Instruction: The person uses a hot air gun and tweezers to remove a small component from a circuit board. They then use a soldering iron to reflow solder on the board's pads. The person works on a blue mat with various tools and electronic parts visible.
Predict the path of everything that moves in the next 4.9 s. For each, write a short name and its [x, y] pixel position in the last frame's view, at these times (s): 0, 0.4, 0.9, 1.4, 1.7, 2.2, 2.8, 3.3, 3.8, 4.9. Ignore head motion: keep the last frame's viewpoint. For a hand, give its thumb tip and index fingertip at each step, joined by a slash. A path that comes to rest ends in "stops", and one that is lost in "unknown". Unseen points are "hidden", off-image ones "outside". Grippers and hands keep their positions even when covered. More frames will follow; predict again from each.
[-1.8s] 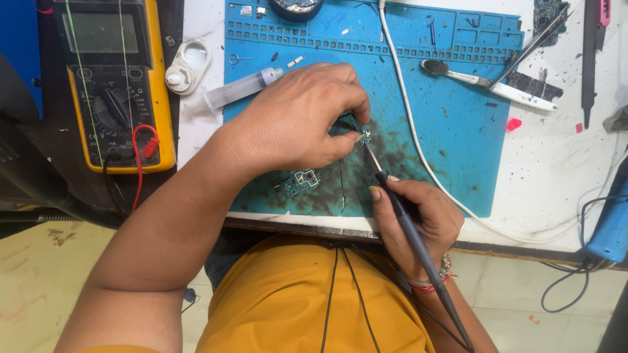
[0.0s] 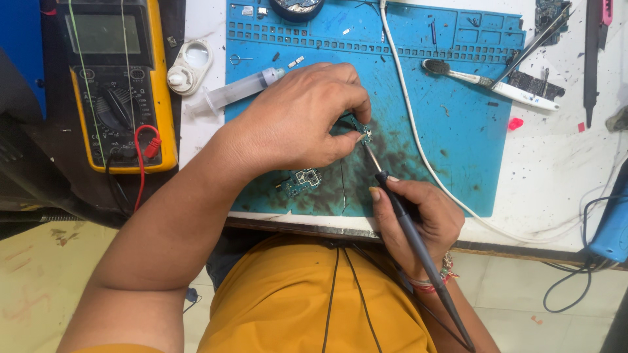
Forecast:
dark-handled soldering iron: [411, 231] [411, 232] [410, 231] [412, 232] [411, 231] [418, 230] [434, 246] [437, 231] [439, 204] [436, 222]
narrow L-shaped green circuit board: [361, 126] [361, 127] [360, 126] [361, 126] [362, 126] [372, 117] stops
right hand: [377, 189]/[394, 181] [377, 189]/[394, 182] [377, 189]/[393, 183] [379, 189]/[395, 183] [379, 188]/[394, 182] [386, 184]/[401, 180] [393, 191]/[412, 180] [411, 202]/[428, 184] [407, 157]/[426, 139] [399, 168]/[410, 159]

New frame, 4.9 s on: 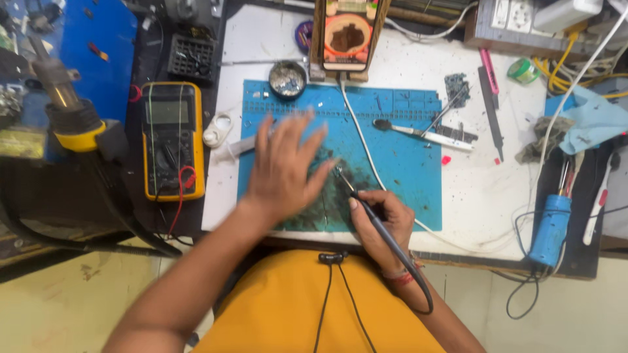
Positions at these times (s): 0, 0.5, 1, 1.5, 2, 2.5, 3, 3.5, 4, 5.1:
left hand: [332, 164]/[324, 127] [327, 103]/[316, 71] [325, 190]/[327, 173] [329, 191]/[329, 172] [329, 188]/[329, 171] stops

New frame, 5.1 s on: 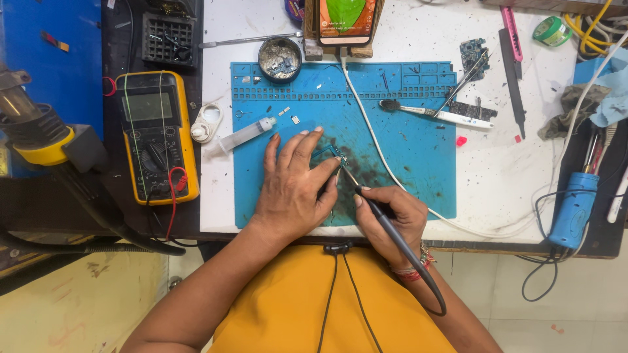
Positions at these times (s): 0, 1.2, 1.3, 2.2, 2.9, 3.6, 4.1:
narrow L-shaped green circuit board: [333, 147] [332, 147] [332, 147] [316, 158] [316, 158] [316, 158] [334, 150]
right hand: [356, 193]/[362, 185] [356, 192]/[363, 185] [357, 191]/[363, 186] [362, 197]/[369, 191] [364, 199]/[371, 192] [365, 205]/[372, 196] [358, 194]/[366, 189]

